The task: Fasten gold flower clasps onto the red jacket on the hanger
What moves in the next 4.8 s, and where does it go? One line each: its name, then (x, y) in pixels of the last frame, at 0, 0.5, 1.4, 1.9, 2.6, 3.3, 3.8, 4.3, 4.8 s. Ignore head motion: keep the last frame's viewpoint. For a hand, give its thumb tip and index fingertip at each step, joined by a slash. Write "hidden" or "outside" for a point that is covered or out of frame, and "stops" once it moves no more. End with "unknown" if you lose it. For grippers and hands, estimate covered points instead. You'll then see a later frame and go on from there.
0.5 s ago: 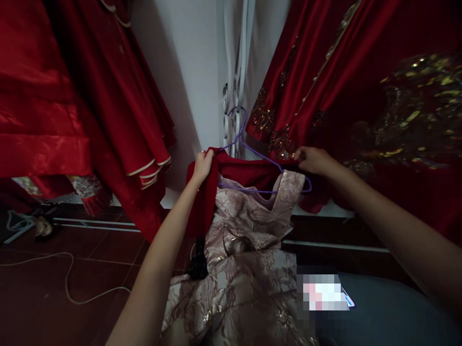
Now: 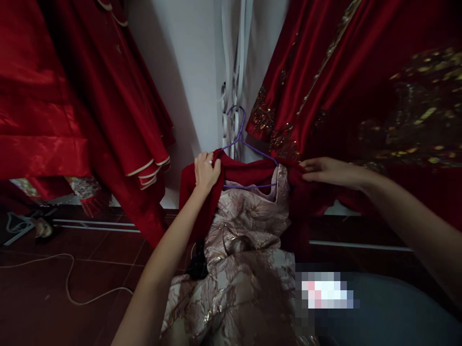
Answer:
red jacket with gold flower clasps: (238, 175) (240, 175) (240, 185) (241, 184) (240, 181) (240, 187) (241, 189) stops
left hand: (217, 160)/(217, 157) (216, 160)/(216, 159) (232, 194)/(228, 192) (233, 194)/(234, 192) (238, 195)/(237, 194) (260, 221)/(257, 219) (259, 199)/(256, 186) (277, 236)/(275, 232) (250, 208)/(250, 203)
right hand: (302, 179)/(298, 175) (251, 183)/(254, 177) (240, 196)/(238, 188) (239, 191)/(238, 185) (241, 192)/(239, 182) (260, 206)/(266, 199) (292, 193)/(289, 192) (287, 191)/(282, 188) (268, 203)/(273, 184)

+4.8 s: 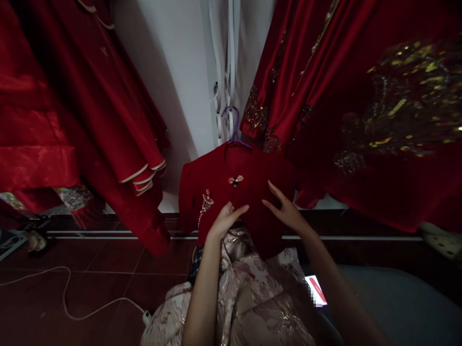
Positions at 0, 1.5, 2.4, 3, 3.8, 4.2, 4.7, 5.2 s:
left hand: (247, 209)/(247, 203) (222, 197)/(223, 191) (227, 206)/(226, 204) (225, 205)/(226, 206) (209, 201)/(203, 195) (212, 201)/(209, 196) stops
right hand: (266, 202)/(269, 182) (249, 230)/(250, 216) (245, 232)/(239, 225) (223, 211)/(229, 199) (235, 209)/(237, 203) (245, 202)/(250, 194) (216, 195)/(218, 190) (217, 198)/(216, 193)

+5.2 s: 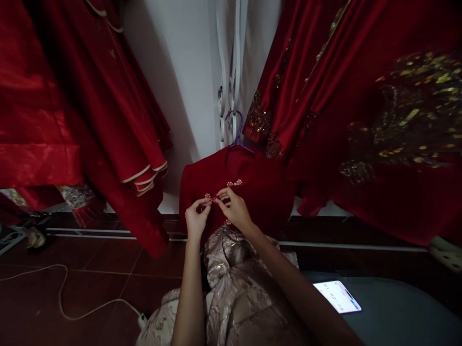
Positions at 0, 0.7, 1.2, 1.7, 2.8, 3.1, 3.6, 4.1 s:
left hand: (211, 204)/(211, 199) (198, 216)/(207, 210) (207, 226)/(204, 221) (208, 226)/(206, 221) (224, 232)/(220, 227) (223, 239)/(227, 232) (222, 233)/(223, 229) (222, 229)/(222, 227)
right hand: (219, 201)/(218, 196) (240, 213)/(236, 212) (236, 225)/(232, 221) (232, 226)/(230, 219) (239, 224)/(239, 220) (244, 224)/(243, 221) (229, 227)/(228, 224) (226, 224)/(225, 222)

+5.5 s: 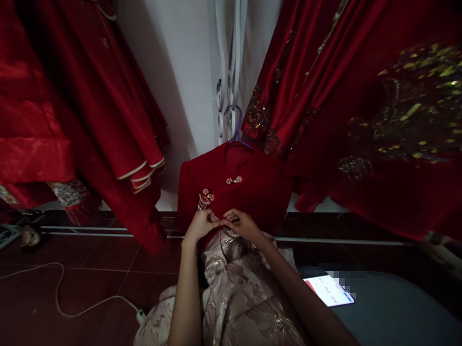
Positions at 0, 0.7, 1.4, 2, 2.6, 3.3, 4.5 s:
red jacket with gold flower clasps: (234, 190) (235, 191) (235, 192) (237, 191) (242, 194) (246, 196) (201, 224)
pink and gold brocade dress: (237, 279) (237, 279) (237, 279) (237, 279) (237, 279) (237, 279) (241, 263)
left hand: (224, 224)/(218, 222) (226, 218)/(224, 218) (209, 200)/(211, 196) (223, 191)/(224, 187) (239, 183)/(237, 181) (209, 172)/(205, 153) (188, 190)/(183, 185)
right hand: (225, 223)/(224, 218) (229, 224)/(229, 220) (233, 230)/(232, 227) (235, 230)/(234, 227) (238, 229)/(234, 226) (236, 161)/(247, 158) (280, 162)/(277, 165)

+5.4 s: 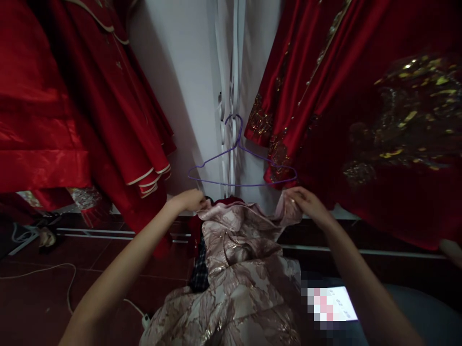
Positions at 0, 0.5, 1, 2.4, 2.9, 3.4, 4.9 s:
red jacket with gold flower clasps: (196, 229) (196, 229) (196, 229) (196, 229) (196, 229) (196, 229) (200, 204)
left hand: (209, 204)/(200, 210) (249, 216)/(251, 212) (246, 219)/(244, 216) (186, 188)/(187, 188) (186, 188)/(188, 189) (194, 175)/(197, 173) (229, 151)/(234, 148)
right hand: (287, 192)/(286, 194) (312, 188)/(311, 190) (312, 180)/(312, 181) (285, 163)/(288, 166) (284, 163)/(288, 165) (282, 165)/(286, 168) (278, 169)/(283, 174)

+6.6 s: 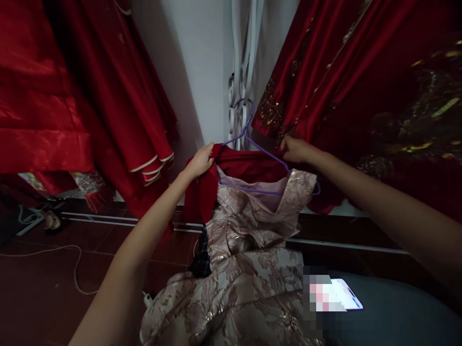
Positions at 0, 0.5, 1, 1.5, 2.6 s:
red jacket with gold flower clasps: (213, 181) (234, 170) (246, 169) (244, 170) (243, 184)
left hand: (213, 156)/(218, 153) (214, 157)/(218, 152) (216, 158)/(218, 153) (217, 160)/(219, 155) (237, 187)/(241, 177)
right hand: (286, 158)/(282, 151) (337, 179)/(331, 173) (315, 183)/(312, 175) (295, 163)/(301, 157) (245, 183)/(246, 177)

